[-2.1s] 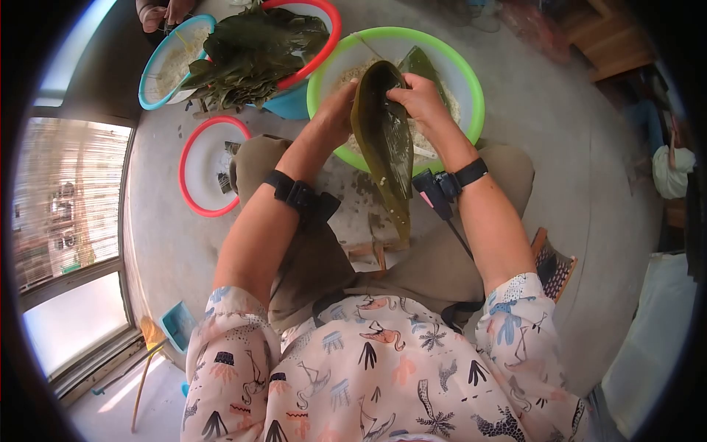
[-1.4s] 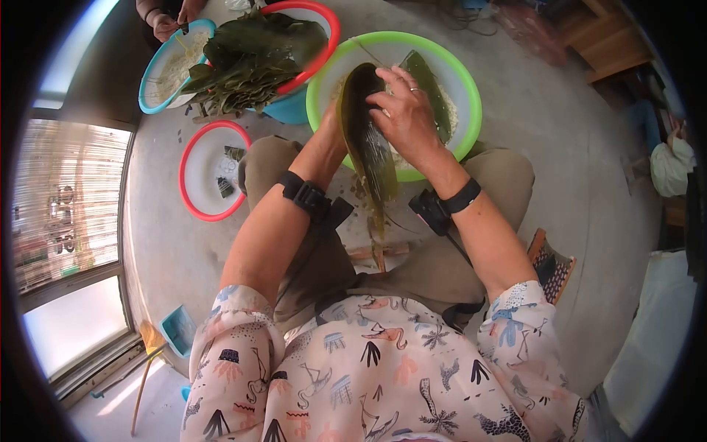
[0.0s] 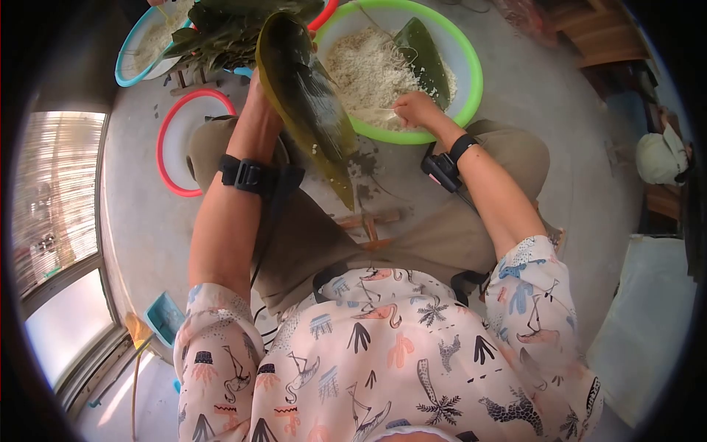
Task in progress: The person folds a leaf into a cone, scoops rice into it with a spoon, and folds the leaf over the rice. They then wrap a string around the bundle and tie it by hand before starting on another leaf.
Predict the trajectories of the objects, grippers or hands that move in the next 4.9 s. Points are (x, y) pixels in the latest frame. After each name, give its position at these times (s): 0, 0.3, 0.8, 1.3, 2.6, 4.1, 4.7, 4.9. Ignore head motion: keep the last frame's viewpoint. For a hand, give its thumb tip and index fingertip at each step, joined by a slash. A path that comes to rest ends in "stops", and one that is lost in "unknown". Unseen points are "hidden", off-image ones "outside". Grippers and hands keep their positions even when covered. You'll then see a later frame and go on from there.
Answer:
large green bamboo leaf wrapper: (306, 97) (319, 96) (352, 84) (351, 90) (313, 97) (352, 103) (313, 113) (314, 111)
white soup spoon: (382, 115) (382, 103) (378, 16) (324, 20) (360, 92) (350, 24) (378, 104) (377, 108)
left hand: (289, 39)/(305, 37) (300, 34)/(319, 31) (332, 33)/(345, 33) (323, 27)/(343, 30) (287, 35)/(306, 34) (317, 42)/(340, 41) (276, 47)/(305, 50) (273, 45)/(303, 48)
right hand: (401, 107)/(395, 108) (399, 102)/(392, 102) (417, 30)/(402, 31) (368, 35)/(362, 24) (384, 92)/(375, 92) (391, 34)/(382, 28) (390, 97)/(388, 96) (390, 102)/(384, 100)

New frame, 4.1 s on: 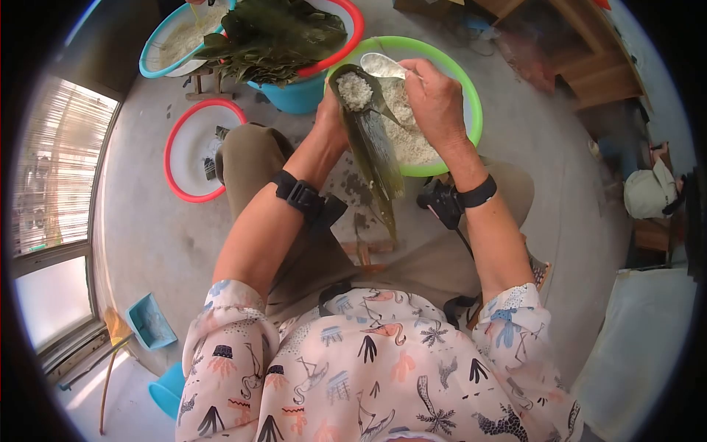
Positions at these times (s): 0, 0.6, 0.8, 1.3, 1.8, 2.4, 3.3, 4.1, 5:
large green bamboo leaf wrapper: (368, 133) (332, 137) (333, 135) (344, 128) (359, 136) (347, 137) (341, 129) (355, 137) (363, 138)
white soup spoon: (383, 66) (390, 136) (388, 139) (370, 72) (349, 90) (409, 111) (388, 106) (340, 74) (354, 85)
left hand: (346, 74)/(365, 76) (309, 72)/(333, 79) (306, 70)/(331, 77) (312, 73)/(343, 76) (328, 73)/(355, 80) (322, 72)/(346, 79) (303, 73)/(336, 77) (326, 72)/(351, 78) (332, 71)/(362, 79)
right hand: (411, 77)/(404, 71) (398, 131)/(396, 131) (397, 136)/(391, 134) (407, 89)/(398, 83) (386, 94)/(382, 91) (424, 108)/(420, 103) (411, 114)/(402, 110) (385, 87)/(374, 84) (393, 88)/(385, 89)

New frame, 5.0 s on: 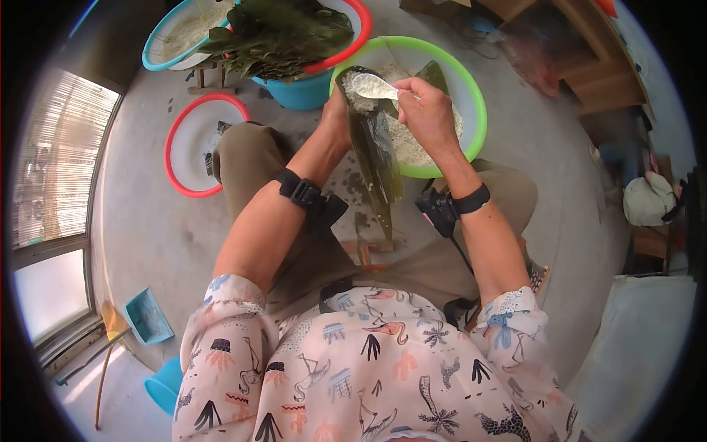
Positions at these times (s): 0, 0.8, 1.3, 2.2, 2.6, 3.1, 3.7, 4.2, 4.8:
large green bamboo leaf wrapper: (372, 138) (377, 134) (379, 134) (377, 124) (387, 68) (379, 88) (392, 66) (400, 59) (395, 70)
white soup spoon: (374, 88) (399, 145) stops
left hand: (344, 70)/(373, 80) (357, 75)/(379, 82) (344, 72)/(385, 82) (352, 70)/(388, 85) (367, 69)/(389, 71) (370, 68)/(386, 71) (371, 67)/(388, 66) (373, 64)/(385, 61) (383, 70)/(390, 66)
right hand: (406, 90)/(397, 90) (403, 102)/(402, 105) (390, 105)/(383, 95) (395, 118)/(382, 102) (391, 93)/(394, 91) (388, 99)/(395, 89) (394, 90)/(400, 87) (403, 80)/(406, 78) (405, 75)/(415, 66)

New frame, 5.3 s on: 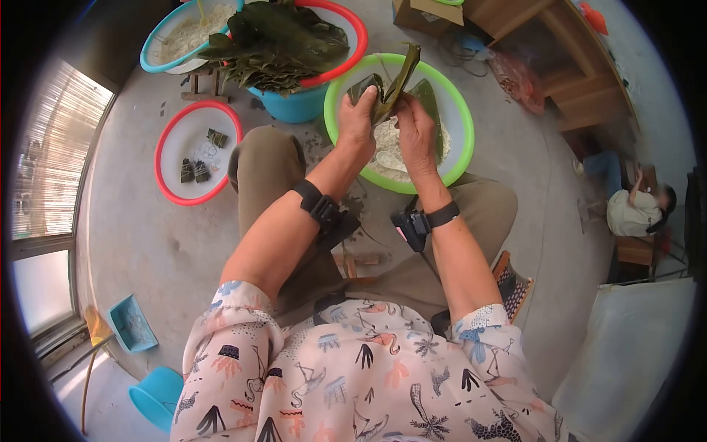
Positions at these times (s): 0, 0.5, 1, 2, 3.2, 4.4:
large green bamboo leaf wrapper: (386, 92) (389, 85) (390, 85) (395, 92) (400, 88) (403, 89)
left hand: (374, 88)/(373, 84) (386, 95)/(386, 91) (382, 92)/(388, 90) (382, 89)/(377, 85) (397, 93)/(408, 98) (397, 94)/(413, 92)
right hand: (399, 103)/(395, 96) (392, 107)/(395, 105) (389, 111)/(403, 99) (401, 109)/(399, 95) (400, 112)/(408, 97) (401, 114)/(411, 97)

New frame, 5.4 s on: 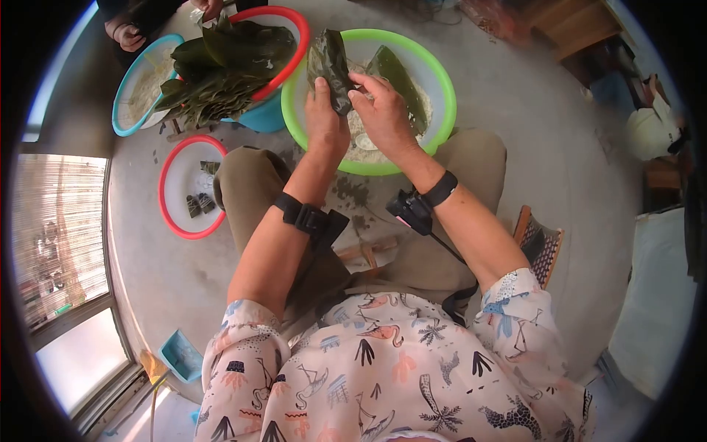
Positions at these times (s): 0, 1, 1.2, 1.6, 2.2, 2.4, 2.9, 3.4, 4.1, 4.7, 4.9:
large green bamboo leaf wrapper: (330, 70) (345, 75) (350, 72) (360, 71) (368, 73) (370, 75) (369, 73) (370, 73) (372, 78) (369, 87) (370, 87)
left hand: (315, 79)/(335, 77) (329, 84)/(338, 78) (337, 85)/(342, 81) (349, 87)/(348, 80) (356, 89)/(355, 94) (354, 88)/(352, 95) (351, 89)/(343, 84) (353, 89)/(350, 91) (358, 94)/(353, 90) (356, 97)/(353, 106) (356, 96)/(353, 104)
right hand: (353, 94)/(354, 76) (357, 94)/(360, 85) (356, 90)/(358, 96) (362, 85)/(358, 95) (366, 85)/(363, 89) (367, 85)/(364, 87) (366, 84)/(362, 86) (366, 85)/(363, 87) (373, 87)/(370, 88) (371, 93)/(369, 98) (372, 93)/(370, 99)

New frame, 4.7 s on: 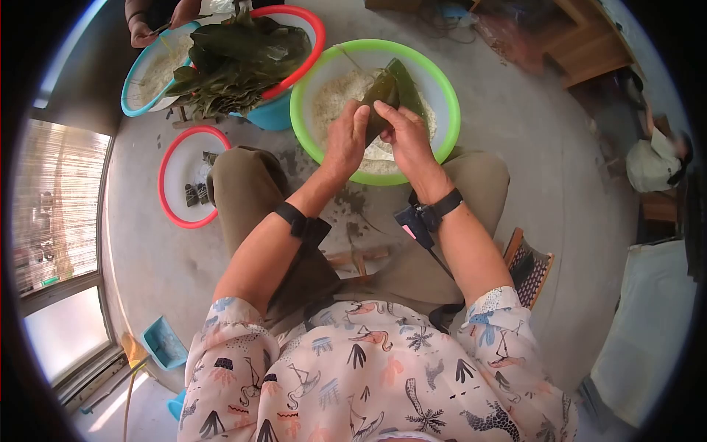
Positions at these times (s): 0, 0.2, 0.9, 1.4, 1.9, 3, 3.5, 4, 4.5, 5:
large green bamboo leaf wrapper: (380, 99) (381, 100) (376, 104) (366, 115) (358, 122) (348, 114) (349, 113) (349, 106) (323, 102) (318, 108)
left hand: (366, 108)/(362, 117) (367, 107)/(362, 115) (354, 108)/(363, 122) (348, 105)/(365, 122) (341, 99)/(364, 115) (327, 96)/(351, 108) (325, 97)/(338, 103) (329, 98)/(351, 101) (300, 90)/(325, 92) (295, 93)/(324, 100)
right hand: (381, 106)/(379, 110) (382, 106)/(379, 111) (425, 82)/(424, 76) (386, 101)/(372, 89) (373, 116)/(372, 115) (360, 127)/(351, 122) (353, 117)/(341, 114) (358, 127)/(350, 126) (375, 142)/(377, 128) (401, 95)/(407, 95)

